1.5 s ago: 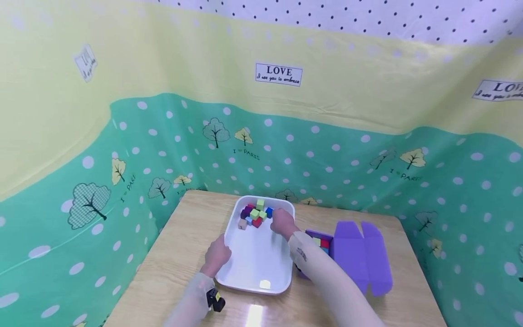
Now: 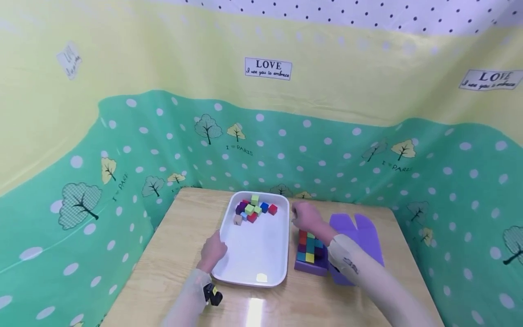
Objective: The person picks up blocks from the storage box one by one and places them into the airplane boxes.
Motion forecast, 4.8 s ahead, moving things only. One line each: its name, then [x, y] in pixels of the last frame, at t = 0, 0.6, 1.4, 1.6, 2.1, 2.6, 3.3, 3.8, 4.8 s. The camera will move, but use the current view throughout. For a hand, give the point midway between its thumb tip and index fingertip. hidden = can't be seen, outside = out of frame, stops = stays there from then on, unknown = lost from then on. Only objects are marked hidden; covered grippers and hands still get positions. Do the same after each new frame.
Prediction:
right hand: [292, 220] [314, 252] [317, 259] [316, 259] [316, 260] [311, 253] [271, 228] [244, 213] [257, 213]

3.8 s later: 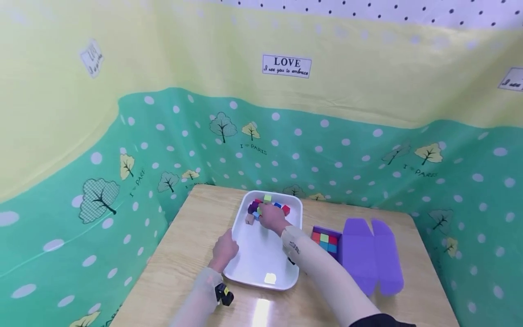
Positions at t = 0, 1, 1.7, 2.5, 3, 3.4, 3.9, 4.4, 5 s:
light green cube: [260, 210] [272, 211] [317, 221] [317, 229] [315, 231] [316, 231] [316, 233] hidden hidden
right hand: [256, 213] [270, 214] [312, 223] [314, 232] [312, 235] [312, 235] [312, 237] [305, 227] [277, 215]

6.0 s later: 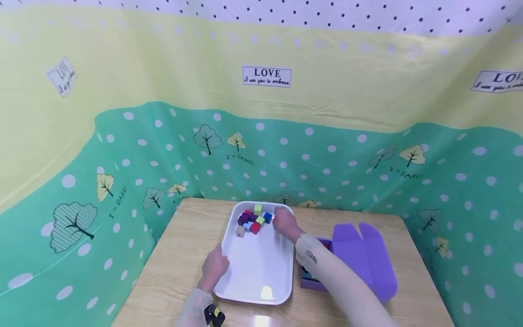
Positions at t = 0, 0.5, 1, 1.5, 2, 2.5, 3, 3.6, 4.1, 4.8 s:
red cube: hidden [309, 223] [317, 237] [317, 239] [315, 240] [315, 240] [316, 241] [314, 239] [316, 243] [316, 243]
right hand: [273, 222] [307, 227] [314, 241] [314, 243] [313, 243] [312, 244] [312, 244] [308, 241] [270, 231] [248, 237]

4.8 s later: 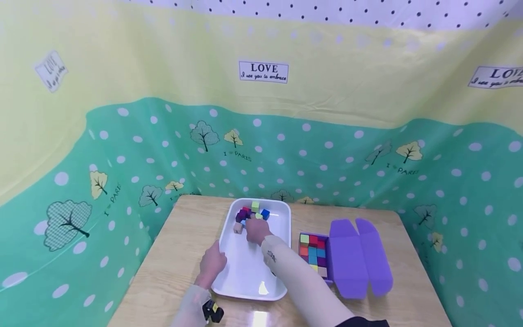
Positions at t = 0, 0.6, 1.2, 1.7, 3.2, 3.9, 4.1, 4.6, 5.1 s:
red cube: hidden hidden [258, 227] [298, 223] [324, 236] [323, 237] stops
right hand: [246, 233] [248, 230] [256, 233] [295, 229] [322, 240] [320, 241] [319, 242] [299, 232] [241, 235]

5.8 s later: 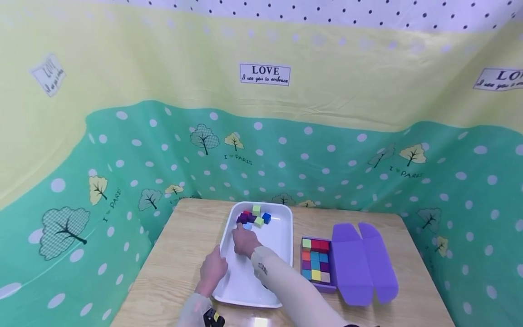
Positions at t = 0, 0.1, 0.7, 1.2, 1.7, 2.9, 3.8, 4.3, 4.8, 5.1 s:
tan wooden cube: hidden hidden hidden [289, 234] [310, 244] [308, 251] hidden hidden [307, 253] [307, 253]
right hand: [231, 244] [233, 244] [244, 242] [283, 238] [308, 247] [304, 254] [296, 249] [257, 232] [250, 233] [254, 235]

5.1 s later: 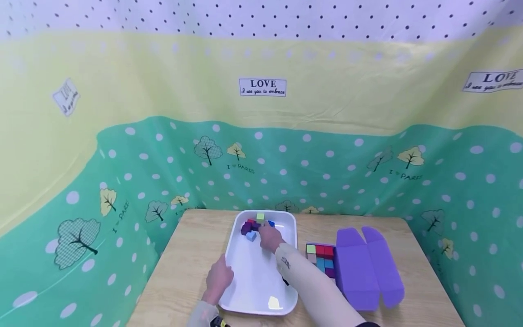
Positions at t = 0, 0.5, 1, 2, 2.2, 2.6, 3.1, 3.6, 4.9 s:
light green cube: [265, 234] [266, 238] [284, 236] [321, 248] [321, 252] stops
right hand: [258, 242] [263, 240] [280, 240] [318, 250] [318, 255] [317, 257] [317, 259] [317, 259] [252, 228]

